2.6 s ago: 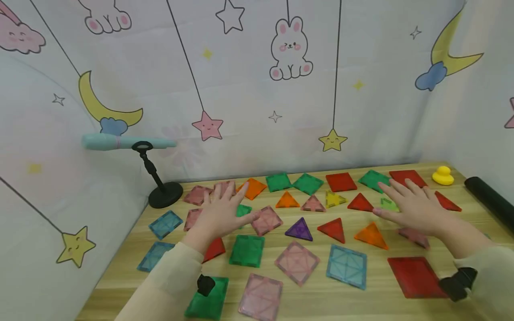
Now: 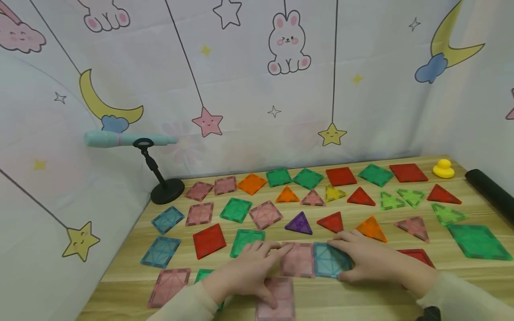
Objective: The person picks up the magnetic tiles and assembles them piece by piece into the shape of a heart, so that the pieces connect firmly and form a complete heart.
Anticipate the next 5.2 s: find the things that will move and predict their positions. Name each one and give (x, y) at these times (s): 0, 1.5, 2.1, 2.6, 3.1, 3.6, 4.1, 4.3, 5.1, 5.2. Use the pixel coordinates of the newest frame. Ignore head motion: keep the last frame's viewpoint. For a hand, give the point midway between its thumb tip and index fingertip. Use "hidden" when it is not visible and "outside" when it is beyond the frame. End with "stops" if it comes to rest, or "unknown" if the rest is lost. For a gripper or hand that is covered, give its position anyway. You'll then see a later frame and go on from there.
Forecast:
pink square magnetic tile: (297, 259) (295, 260) (287, 264) (285, 260) (281, 264) stops
blue square magnetic tile: (332, 259) (323, 262) (313, 262) stops
green square magnetic tile: (247, 243) (275, 260) (318, 287) (324, 297) (317, 302) stops
red square magnetic tile: (416, 261) (416, 261) (416, 261) (416, 261) (409, 268) (393, 266) (329, 252) stops
green square magnetic tile: (206, 279) (206, 279) (206, 279) (206, 279) (206, 279) (206, 279) (206, 279) (213, 285) (236, 262) (240, 261)
left hand: (282, 271) (270, 256) (295, 272) (285, 278) (278, 283) (278, 283) (257, 274) (229, 282) (243, 259) (244, 256)
right hand: (323, 257) (311, 256) (313, 283) (321, 290) (368, 264) (370, 262) (320, 244) stops

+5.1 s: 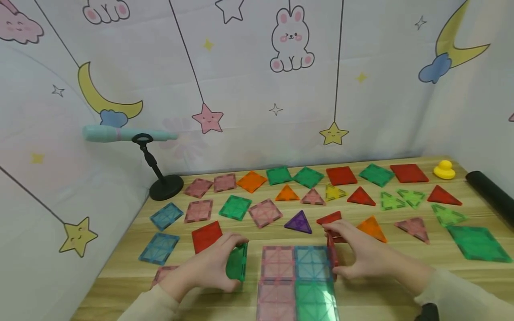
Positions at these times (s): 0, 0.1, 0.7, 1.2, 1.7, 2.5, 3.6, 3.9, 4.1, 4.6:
green square magnetic tile: (237, 262) (240, 261) (240, 267) (243, 275) (244, 268) (279, 244) (314, 235) stops
left hand: (242, 257) (244, 255) (241, 258) (247, 273) (248, 265) (273, 237) (310, 221) (285, 216) (266, 216) (264, 217)

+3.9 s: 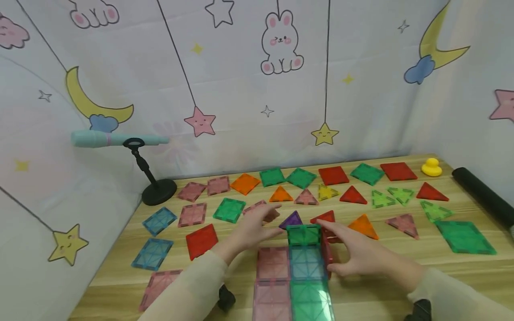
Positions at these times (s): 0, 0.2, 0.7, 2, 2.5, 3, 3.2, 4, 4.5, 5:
pink square magnetic tile: (257, 212) (261, 214) (259, 218) (262, 224) (271, 237) (270, 236) (270, 236) (270, 236) (270, 236) (267, 233)
green square magnetic tile: (229, 210) (229, 210) (229, 210) (229, 210) (229, 210) (234, 214) (241, 222) (241, 224) (251, 255) (248, 250)
left hand: (279, 217) (260, 217) (258, 219) (253, 228) (259, 223) (239, 220) (242, 220) (244, 221) (247, 245) (241, 237)

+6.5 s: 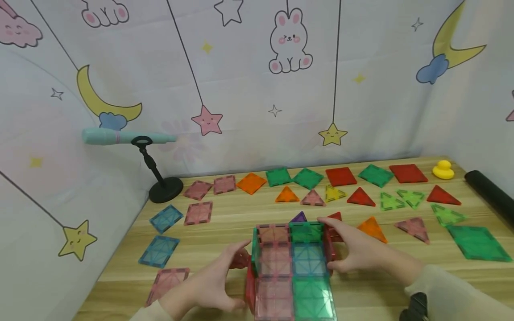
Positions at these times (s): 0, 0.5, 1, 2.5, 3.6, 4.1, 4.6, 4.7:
red square magnetic tile: (329, 248) (330, 247) (329, 247) (327, 246) (327, 246) (329, 261) stops
pink square magnetic tile: (167, 285) (167, 285) (167, 285) (178, 284) (210, 274) (233, 238) (288, 249) (298, 254)
left hand: (245, 266) (250, 268) (248, 270) (180, 275) (218, 257) (234, 222) (280, 234) (279, 243)
right hand: (316, 237) (316, 237) (316, 237) (316, 237) (316, 236) (303, 220) (296, 237) (305, 240)

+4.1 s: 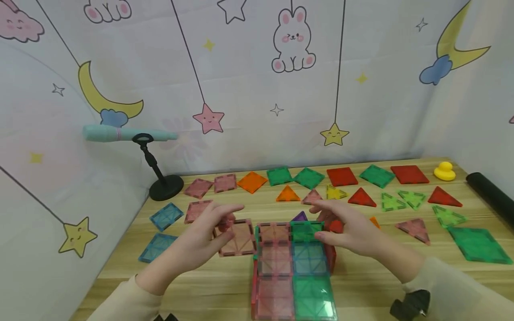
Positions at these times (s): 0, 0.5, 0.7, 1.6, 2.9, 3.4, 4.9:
pink square magnetic tile: (276, 259) (276, 259) (276, 259) (276, 259) (276, 259) (273, 255) (268, 249)
blue square magnetic tile: (309, 259) (309, 259) (309, 259) (309, 259) (309, 259) (305, 252) (298, 247)
pink square magnetic tile: (275, 298) (275, 298) (275, 298) (275, 298) (275, 298) (276, 294) (271, 288)
green square magnetic tile: (314, 297) (314, 297) (314, 297) (314, 297) (314, 297) (312, 290) (307, 283)
red square magnetic tile: (330, 254) (330, 254) (330, 254) (330, 254) (330, 254) (324, 238) (317, 233)
green square magnetic tile: (307, 232) (307, 232) (307, 232) (307, 232) (307, 232) (302, 226) (295, 222)
pink square magnetic tile: (275, 233) (275, 233) (275, 233) hidden (275, 232) (269, 230) (264, 227)
pink square magnetic tile: (235, 238) (292, 250) (301, 255) (314, 270) (342, 284) (335, 274) (328, 268)
left hand: (235, 221) (281, 233) (281, 243) (294, 247) (260, 236) (256, 237) (248, 231)
right hand: (305, 220) (297, 237) (306, 240) (305, 254) (333, 278) (323, 270) unknown

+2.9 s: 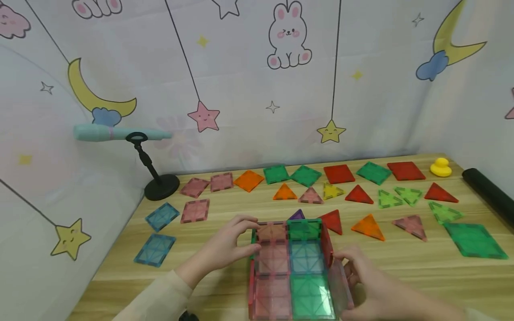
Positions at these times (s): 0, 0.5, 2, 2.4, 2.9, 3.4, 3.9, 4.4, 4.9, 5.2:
pink square magnetic tile: (273, 258) (270, 256) (264, 250) stops
blue square magnetic tile: (306, 257) (302, 252) (295, 246) stops
green square magnetic tile: (312, 295) (309, 290) (304, 283) stops
red square magnetic tile: (326, 244) (321, 238) (314, 232) stops
green square magnetic tile: (304, 229) (298, 225) (292, 221) stops
pink square magnetic tile: (271, 232) (266, 229) (261, 226) stops
green square magnetic tile: (254, 241) (250, 246) (244, 244) stops
pink square magnetic tile: (340, 285) (332, 275) (325, 270) stops
green square magnetic tile: (475, 241) (475, 241) hidden (453, 256) (393, 232) (319, 240) (299, 259) (306, 283) (309, 291) (310, 294)
left hand: (257, 235) (253, 236) (245, 230) (245, 230) (248, 219) (278, 226) (280, 240) (284, 267) (255, 226) (246, 221)
right hand: (330, 277) (320, 269) unknown

